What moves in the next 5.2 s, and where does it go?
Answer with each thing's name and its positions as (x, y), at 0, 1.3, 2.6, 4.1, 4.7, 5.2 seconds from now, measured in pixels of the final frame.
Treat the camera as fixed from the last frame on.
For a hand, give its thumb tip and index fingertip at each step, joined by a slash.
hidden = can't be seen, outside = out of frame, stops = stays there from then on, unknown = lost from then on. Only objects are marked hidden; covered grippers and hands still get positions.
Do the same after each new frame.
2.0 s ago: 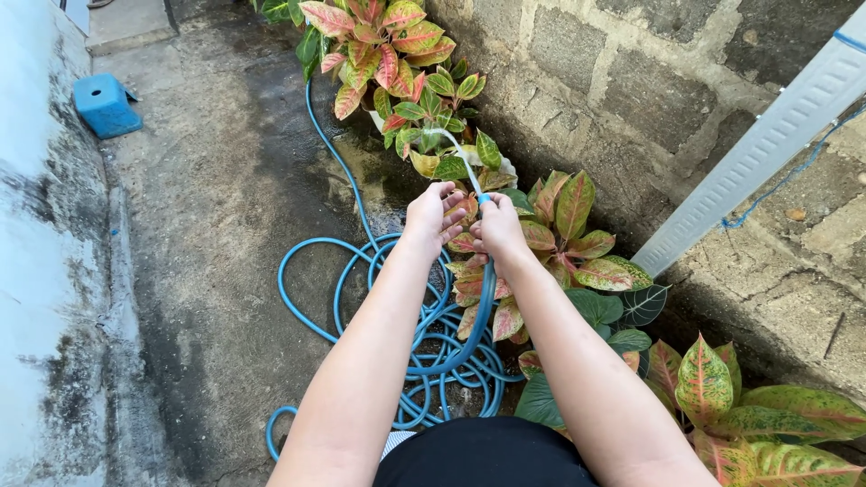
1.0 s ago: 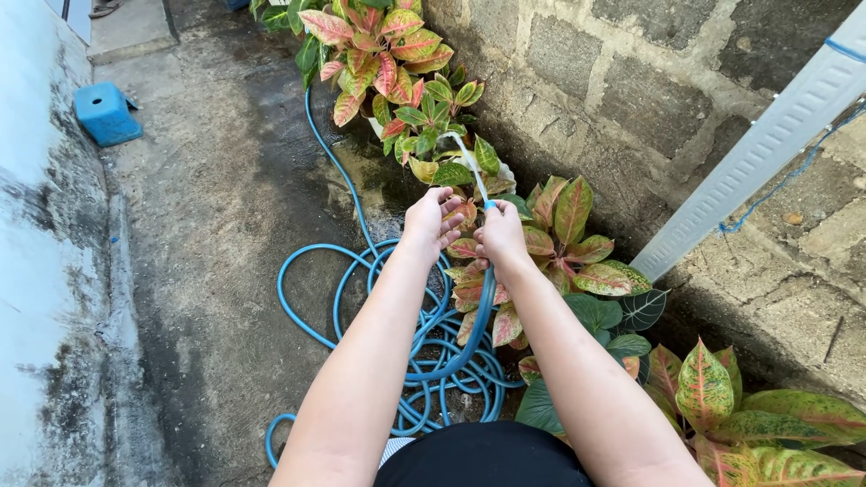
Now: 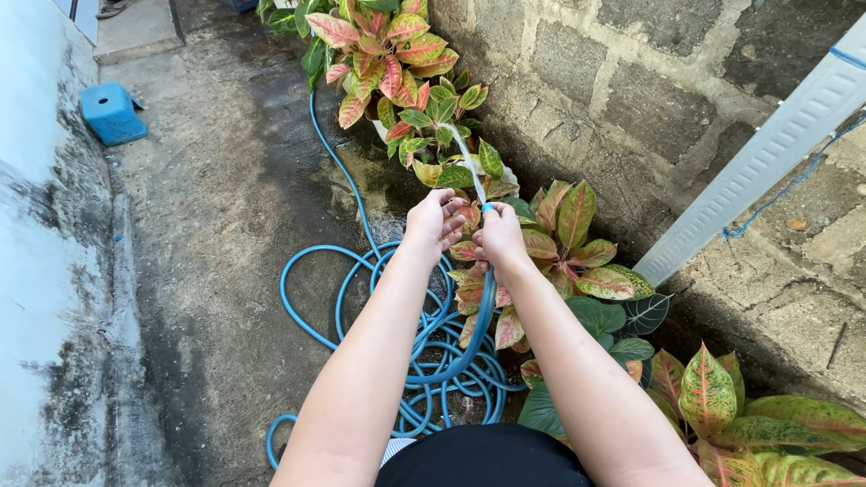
blue garden hose: (489, 294) (490, 296) (493, 293) (473, 275) (443, 269) (434, 265)
left hand: (444, 192)/(453, 192) (446, 193)/(457, 193) (451, 194)/(459, 194) (446, 185)/(466, 195) (434, 185)/(453, 192) (442, 170)/(448, 195)
right hand: (489, 209)/(483, 208) (487, 212)/(483, 211) (493, 211)/(490, 210) (479, 195)/(474, 191) (449, 185)/(444, 184) (445, 174)/(443, 173)

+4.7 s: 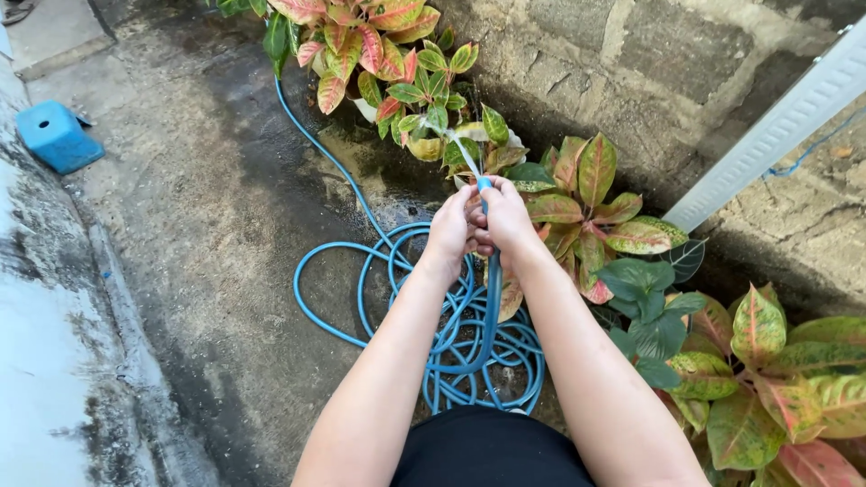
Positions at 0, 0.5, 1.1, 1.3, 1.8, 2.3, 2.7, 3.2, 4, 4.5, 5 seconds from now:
blue garden hose: (494, 279) (475, 271) (491, 251) (498, 240) (522, 232) (529, 234) (519, 237) (523, 232) (526, 240) stops
left hand: (466, 188)/(483, 190) (467, 168)/(477, 193) (476, 145)/(486, 172) (474, 136)/(482, 160) (471, 137)/(482, 142) (449, 159)/(453, 157) (459, 150)/(463, 151) (462, 143)/(470, 154) (455, 163)/(473, 180) (449, 160)/(468, 164) (451, 165)/(462, 163)
right hand: (485, 186)/(477, 185) (471, 171)/(466, 170) (478, 152)/(471, 152) (479, 146)/(473, 146) (502, 140)/(490, 136) (507, 148)/(494, 141) (501, 143)/(488, 136) (502, 138)/(491, 134) (502, 150)/(489, 145) (505, 153)/(492, 147) (519, 153)/(509, 147)

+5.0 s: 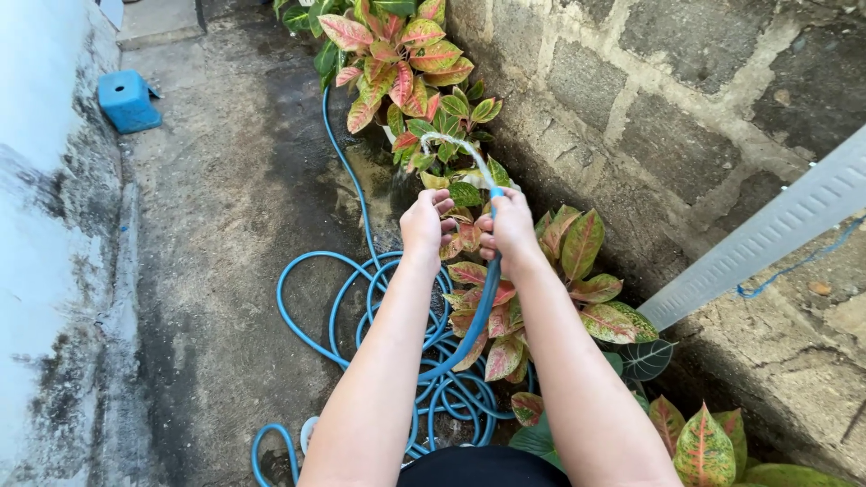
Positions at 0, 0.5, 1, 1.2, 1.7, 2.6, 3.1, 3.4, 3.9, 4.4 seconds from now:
left hand: (432, 192)/(447, 193) (436, 190)/(447, 190) (449, 184)/(462, 185) (452, 183)/(462, 183) stops

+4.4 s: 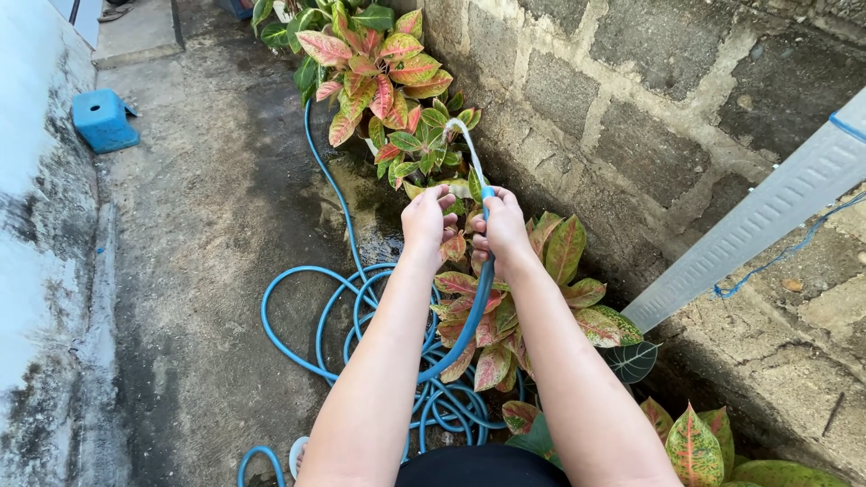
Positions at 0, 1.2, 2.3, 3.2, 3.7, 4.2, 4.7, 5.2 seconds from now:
left hand: (438, 188)/(448, 189) (436, 187)/(446, 187) (437, 191)/(447, 192) (434, 194)/(444, 194) (435, 196)/(445, 195) (436, 196)/(446, 196) (457, 200)/(448, 193) (459, 199)/(450, 193)

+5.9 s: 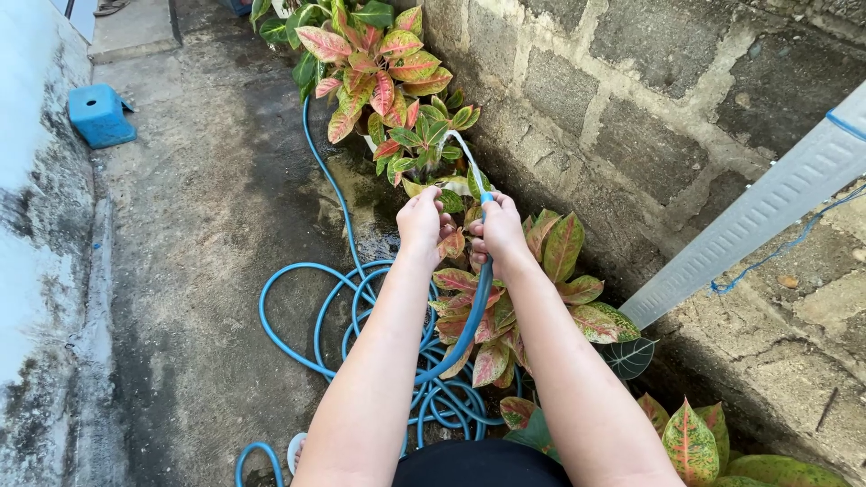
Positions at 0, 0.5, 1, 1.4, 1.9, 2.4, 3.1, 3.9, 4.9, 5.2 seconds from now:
left hand: (434, 188)/(440, 198) (429, 190)/(431, 196) (429, 194)/(432, 194) (431, 192)/(435, 194) (430, 192)/(436, 193) (430, 192)/(435, 193) (433, 192)/(438, 194) (435, 203)/(438, 182) (429, 214)/(441, 187) (425, 199)/(436, 188)

